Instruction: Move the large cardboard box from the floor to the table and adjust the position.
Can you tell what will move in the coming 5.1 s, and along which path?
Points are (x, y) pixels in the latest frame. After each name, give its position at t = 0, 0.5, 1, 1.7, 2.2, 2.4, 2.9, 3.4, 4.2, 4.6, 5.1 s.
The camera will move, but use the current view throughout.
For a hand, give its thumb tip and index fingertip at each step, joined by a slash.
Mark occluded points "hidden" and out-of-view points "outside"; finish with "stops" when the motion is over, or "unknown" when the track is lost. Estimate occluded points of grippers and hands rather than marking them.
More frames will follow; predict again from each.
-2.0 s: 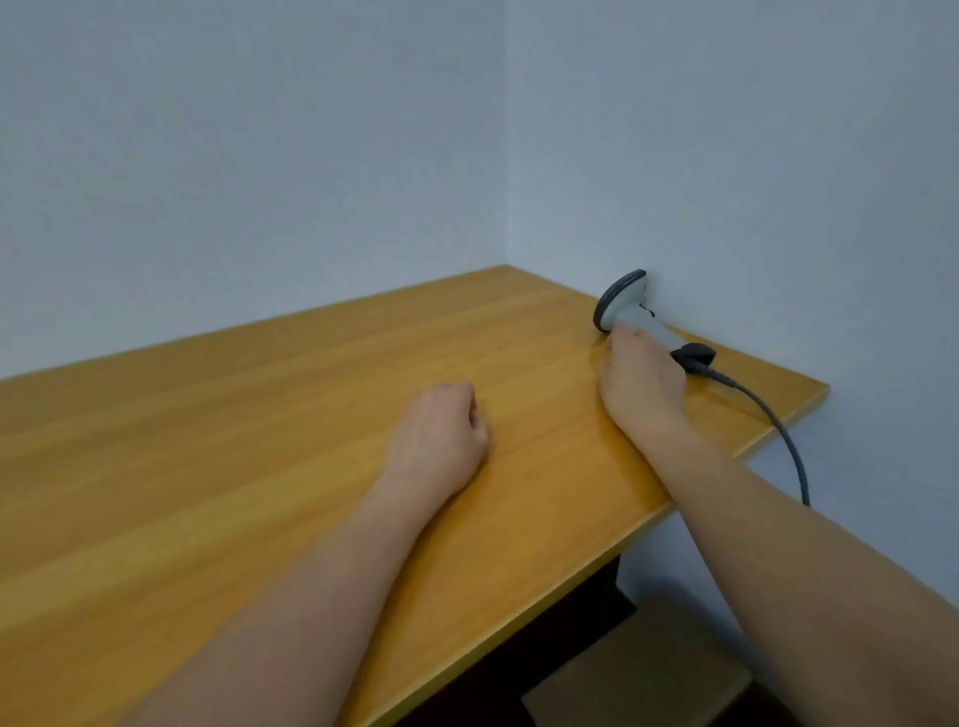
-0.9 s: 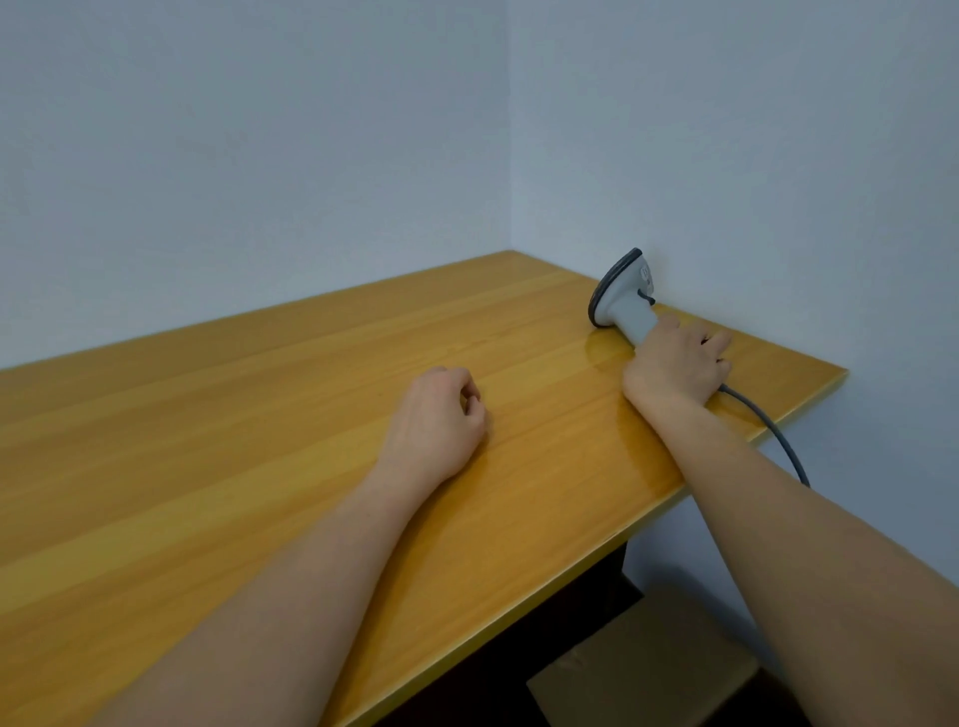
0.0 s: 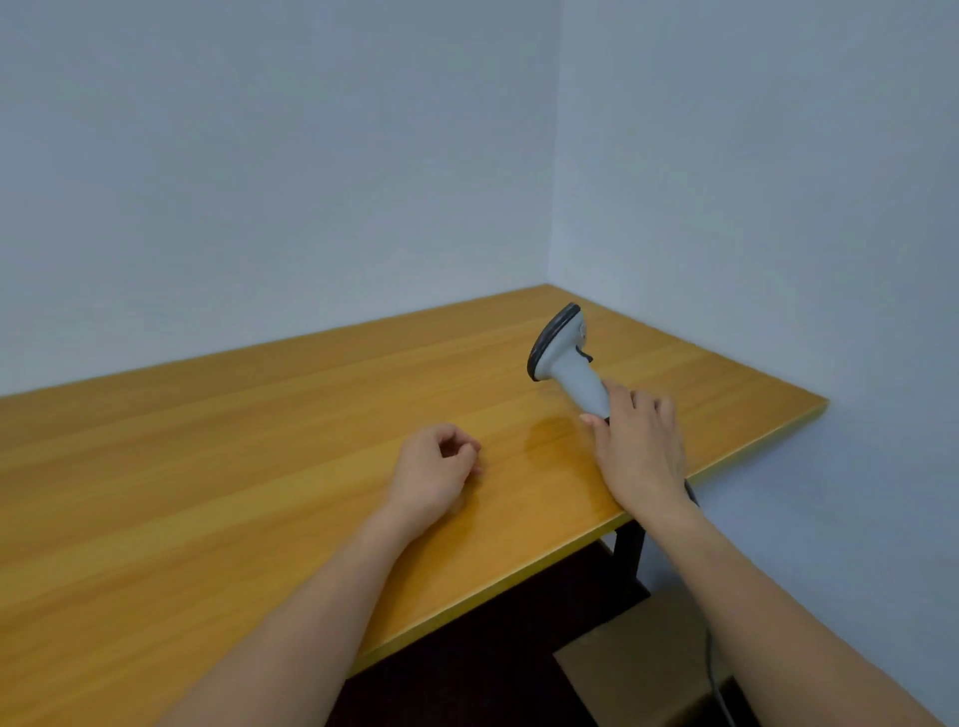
gray corded barcode scanner: (575, 370) (464, 394) (381, 414) (376, 411) stops
left hand: (464, 444)/(479, 451) (299, 496)/(304, 501) (311, 498)/(312, 498) (312, 494)/(311, 495) (300, 500)/(306, 499) (289, 500)/(296, 496) (248, 524)/(277, 503) (633, 531)/(674, 545) outside outside outside
right hand: (587, 408)/(608, 374) (473, 431)/(496, 394) (379, 448)/(405, 417) (368, 440)/(394, 414) (372, 473)/(381, 433) (386, 501)/(381, 456) (443, 540)/(425, 481) (708, 600)/(715, 543) outside outside outside

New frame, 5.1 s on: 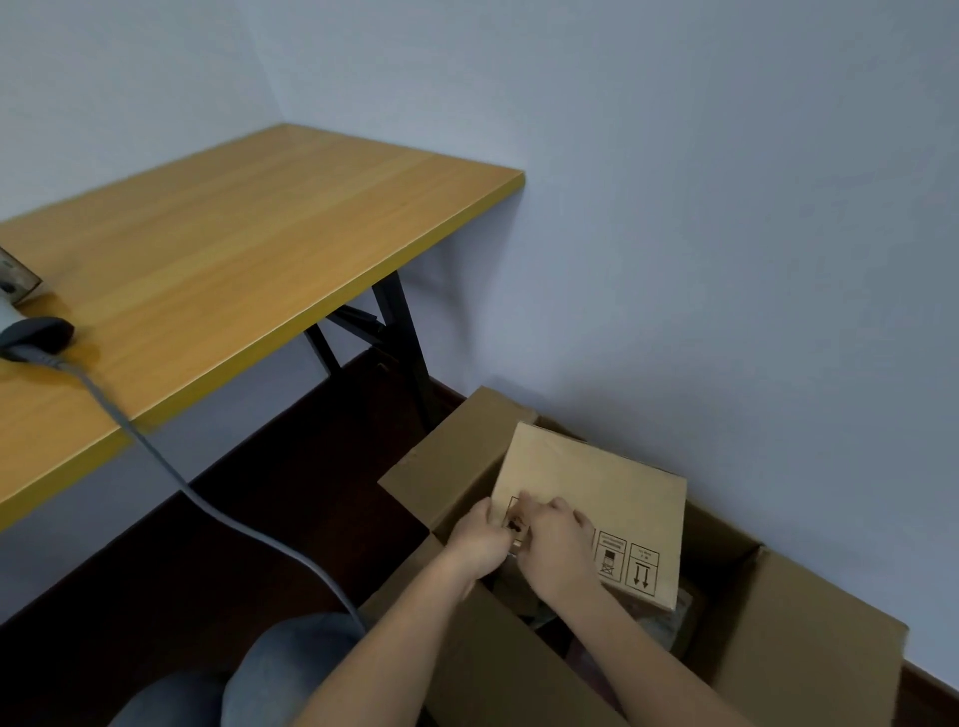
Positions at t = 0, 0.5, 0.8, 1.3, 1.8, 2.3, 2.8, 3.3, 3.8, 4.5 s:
large cardboard box with barcode labels: (590, 517) (573, 526) (563, 534) (549, 542) (555, 541) (549, 522) (478, 601) hidden hidden hidden
left hand: (508, 521)/(495, 491) (485, 527)/(463, 511) (480, 535)/(461, 516) (459, 537)/(454, 523) (473, 506)/(467, 527) (437, 471)/(463, 505) (384, 438)/(410, 474) (94, 372)/(280, 382) outside unknown
right hand: (528, 535)/(515, 493) (514, 533)/(492, 523) (553, 504)/(594, 462) (621, 477)/(648, 477) (653, 461)/(659, 479) (614, 348)/(634, 365) (540, 213)/(577, 246) unknown

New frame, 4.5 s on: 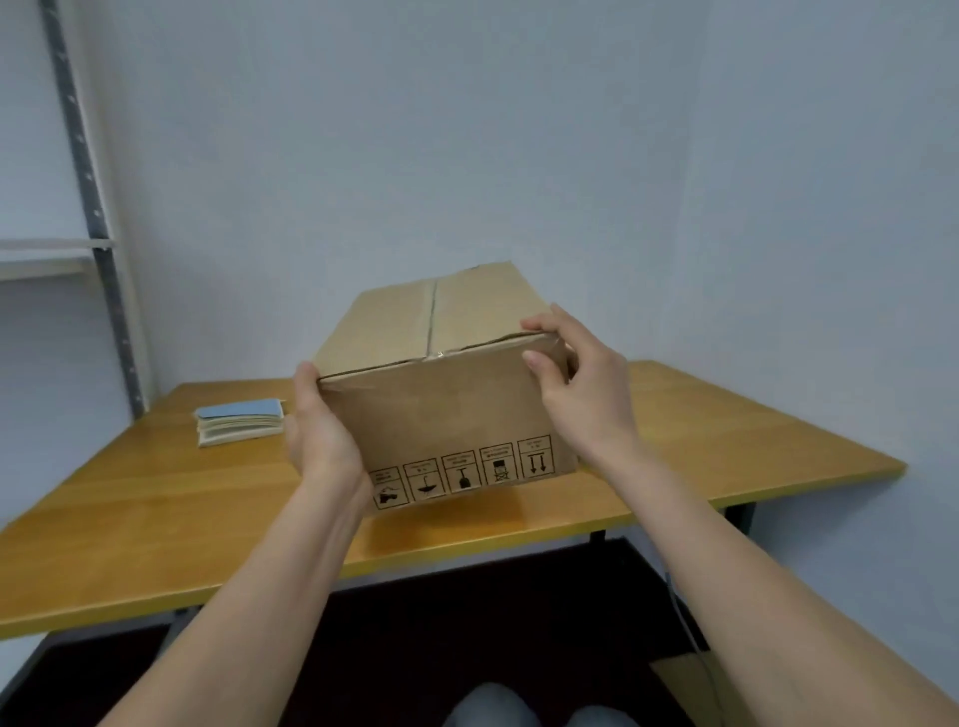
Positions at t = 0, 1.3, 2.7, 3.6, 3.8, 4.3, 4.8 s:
large cardboard box with barcode labels: (442, 387) (446, 410) (456, 406) (462, 376) (466, 361) (462, 380) (415, 366)
left hand: (304, 356)/(326, 384) (324, 414)/(356, 425) (396, 348)/(388, 376) (399, 334)/(377, 356) (406, 347)/(378, 355) (400, 409)/(373, 389) (391, 388)/(334, 376)
right hand: (531, 354)/(518, 323) (551, 406)/(523, 409) (526, 338)/(524, 371) (547, 342)/(550, 390) (561, 358)/(552, 391) (546, 420)/(542, 402) (505, 431)/(489, 414)

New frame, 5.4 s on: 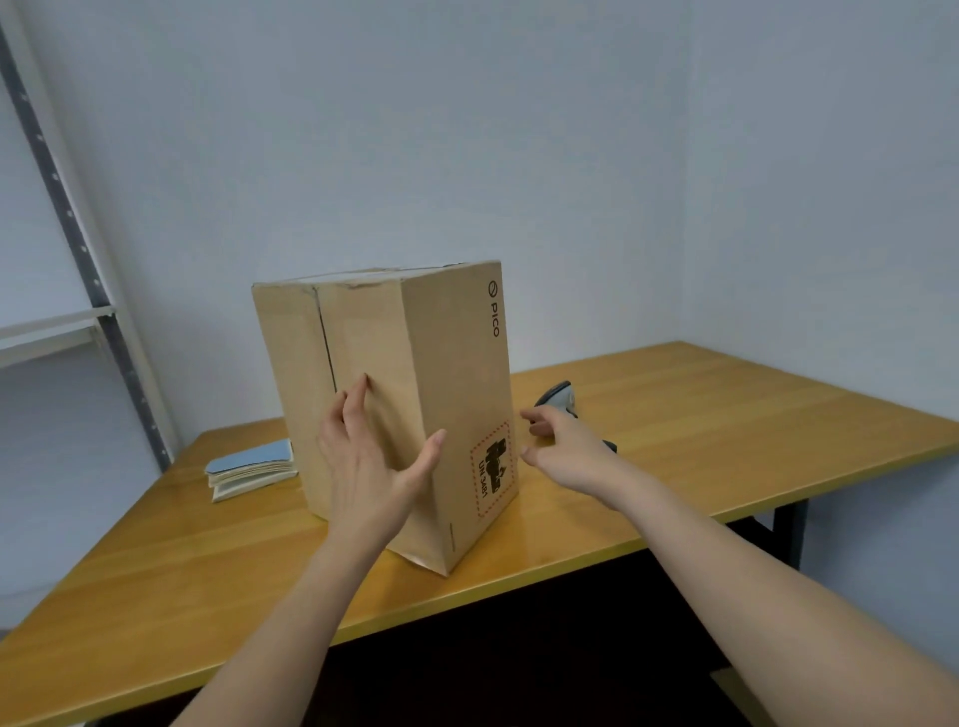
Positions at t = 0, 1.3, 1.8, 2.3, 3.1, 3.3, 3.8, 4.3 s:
large cardboard box with barcode labels: (397, 409) (429, 396) (424, 388) (408, 386) (425, 369) (418, 364) (415, 359) (420, 345)
left hand: (448, 431)/(363, 374) (382, 324)/(354, 280) (374, 321)/(363, 274) (428, 318)/(405, 252) (358, 287)/(334, 299) (291, 288)/(282, 324) (288, 318)/(255, 312) (322, 324)/(299, 310)
right hand: (519, 444)/(519, 406) (510, 326)/(520, 258) (510, 306)/(467, 261) (496, 297)/(452, 255) (525, 262)/(550, 241) (514, 219)/(543, 207) (424, 190)/(477, 192) (470, 209)/(499, 216)

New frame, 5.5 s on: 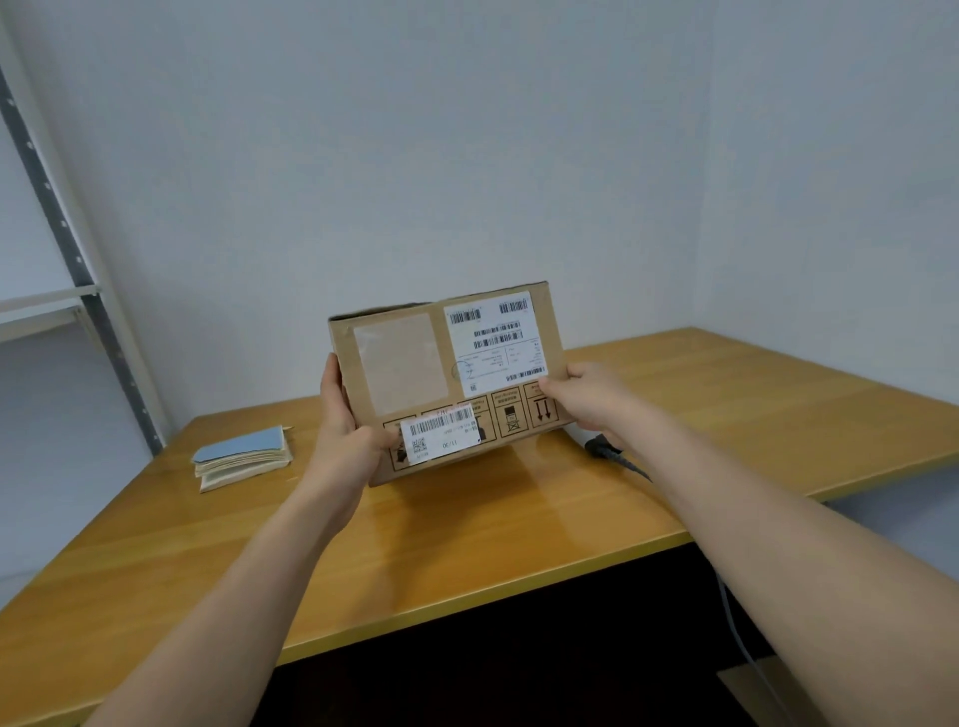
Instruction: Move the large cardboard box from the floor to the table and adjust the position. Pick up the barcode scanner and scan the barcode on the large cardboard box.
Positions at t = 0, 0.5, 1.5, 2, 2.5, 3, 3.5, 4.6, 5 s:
gray corded barcode scanner: (586, 435) (586, 435) (569, 398) (571, 403) (600, 397) (622, 390) (634, 444) (620, 536) (637, 539)
large cardboard box with barcode labels: (448, 379) (453, 407) (453, 384) stops
left hand: (392, 436)/(342, 345) (417, 446)/(359, 387) (415, 447)/(367, 430) (420, 463)/(385, 456) (409, 480)/(384, 459) (435, 499)/(432, 513) (448, 529)/(436, 530) stops
right hand: (539, 375)/(539, 375) (536, 439)/(520, 411) (584, 445)/(573, 409) (580, 439)/(582, 408) (605, 436)/(616, 390) (572, 423)/(586, 408) (581, 430)/(584, 435) (572, 490)/(583, 492) (584, 494)/(594, 494)

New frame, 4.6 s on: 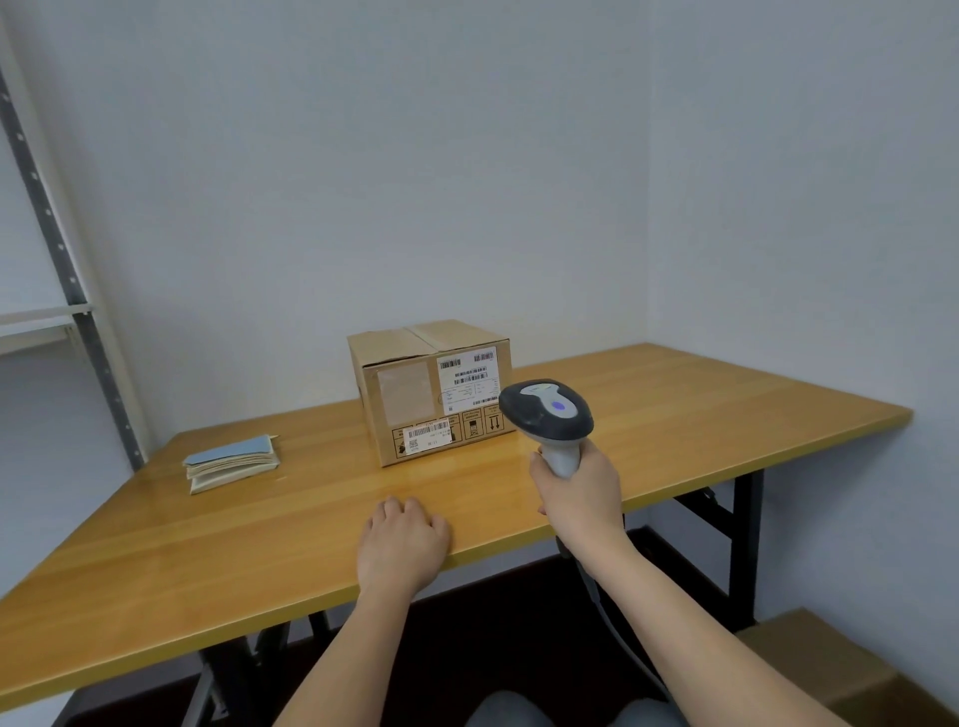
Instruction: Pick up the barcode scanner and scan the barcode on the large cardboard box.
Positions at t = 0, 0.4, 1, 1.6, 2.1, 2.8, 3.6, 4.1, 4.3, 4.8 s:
gray corded barcode scanner: (559, 448) (568, 451) (573, 456) (570, 460) (567, 460) (566, 466) (573, 476) (576, 478) (579, 481) (586, 489)
right hand: (534, 455)/(542, 454) (543, 458)/(551, 455) (547, 461)/(558, 457) (546, 467)/(553, 465) (543, 468)/(551, 467) (543, 478)/(547, 472) (548, 486)/(553, 488) (552, 487)/(556, 491) (554, 489)/(558, 493) (558, 496)/(567, 493)

